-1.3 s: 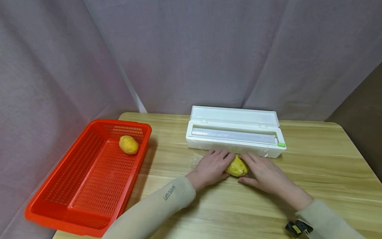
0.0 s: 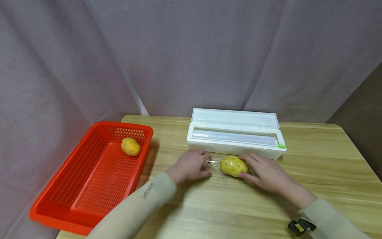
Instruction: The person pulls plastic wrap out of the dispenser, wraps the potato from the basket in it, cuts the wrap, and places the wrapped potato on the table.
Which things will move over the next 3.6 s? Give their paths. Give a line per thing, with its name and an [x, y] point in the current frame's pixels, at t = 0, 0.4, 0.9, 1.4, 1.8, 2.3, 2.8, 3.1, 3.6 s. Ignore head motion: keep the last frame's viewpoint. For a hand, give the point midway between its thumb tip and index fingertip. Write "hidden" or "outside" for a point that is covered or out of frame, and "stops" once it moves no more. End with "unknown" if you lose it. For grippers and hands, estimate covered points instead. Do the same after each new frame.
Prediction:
sheet of clear plastic wrap: [232, 163] [212, 162] stops
left hand: [217, 165] [225, 159] [254, 151] [277, 144] [286, 143] [288, 145] [287, 144] stops
right hand: [245, 165] [259, 158] [281, 147] [282, 141] stops

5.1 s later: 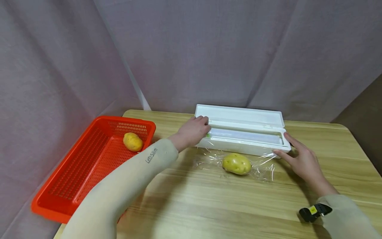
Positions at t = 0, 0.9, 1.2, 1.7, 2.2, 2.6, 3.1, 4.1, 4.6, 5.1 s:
green slide cutter of the dispenser: [208, 135] hidden hidden hidden hidden hidden [194, 134] stops
left hand: [211, 134] [204, 135] [212, 138] [211, 138] [208, 142] [206, 147] [208, 153] [210, 163] [227, 160] [247, 161]

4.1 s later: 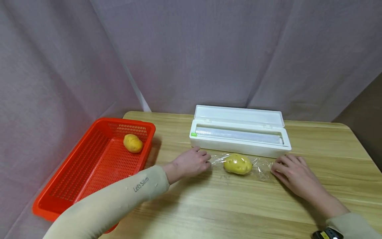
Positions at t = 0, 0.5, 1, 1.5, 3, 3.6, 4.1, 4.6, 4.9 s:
yellow potato: [238, 164] [238, 164] [239, 164] [239, 164] [240, 160] [242, 156] [244, 158] stops
left hand: [210, 164] [227, 161] [247, 161] [246, 162] [244, 160] [247, 157] [249, 157] stops
right hand: [278, 171] [272, 165] [256, 167] [254, 168] [253, 156] [259, 151] [266, 148] [263, 150] [263, 150]

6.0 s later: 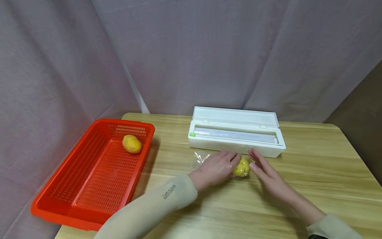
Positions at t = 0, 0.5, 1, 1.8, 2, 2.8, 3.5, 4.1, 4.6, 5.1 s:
yellow potato: [238, 167] [237, 169] [235, 169] [232, 168] [232, 168] [232, 167] [237, 160] [236, 158] [236, 157] [233, 152]
sheet of clear plastic wrap: [236, 167] [235, 169] [234, 169] [227, 166] [226, 166] [228, 166] [233, 160] [233, 158] [234, 157] [232, 154]
left hand: [243, 164] [243, 166] [241, 167] [218, 154] [217, 154] [226, 159] [230, 150] [228, 148] [232, 146] [223, 140]
right hand: [257, 155] [259, 163] [258, 167] [239, 168] [236, 168] [235, 165] [241, 158] [240, 156] [239, 154] [237, 150]

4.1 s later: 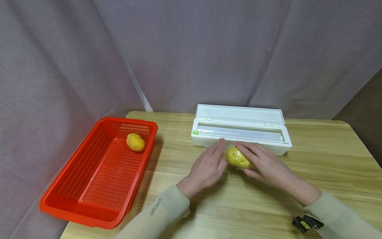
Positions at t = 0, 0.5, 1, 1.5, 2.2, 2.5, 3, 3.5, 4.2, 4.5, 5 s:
yellow potato: [239, 157] [239, 156] [236, 151] [235, 150] [231, 149] [230, 151] [228, 151] [230, 152] [232, 154] [233, 154] [229, 155]
sheet of clear plastic wrap: [237, 157] [238, 156] [235, 152] [232, 153] [230, 152] [230, 152] [228, 152] [230, 152] [231, 155] stops
left hand: [231, 147] [235, 145] [227, 138] [225, 139] [226, 140] [226, 141] [223, 141] [225, 141] [223, 141] stops
right hand: [244, 155] [243, 153] [241, 149] [240, 148] [236, 148] [234, 150] [233, 150] [237, 152] [240, 154] [240, 154] [236, 154]

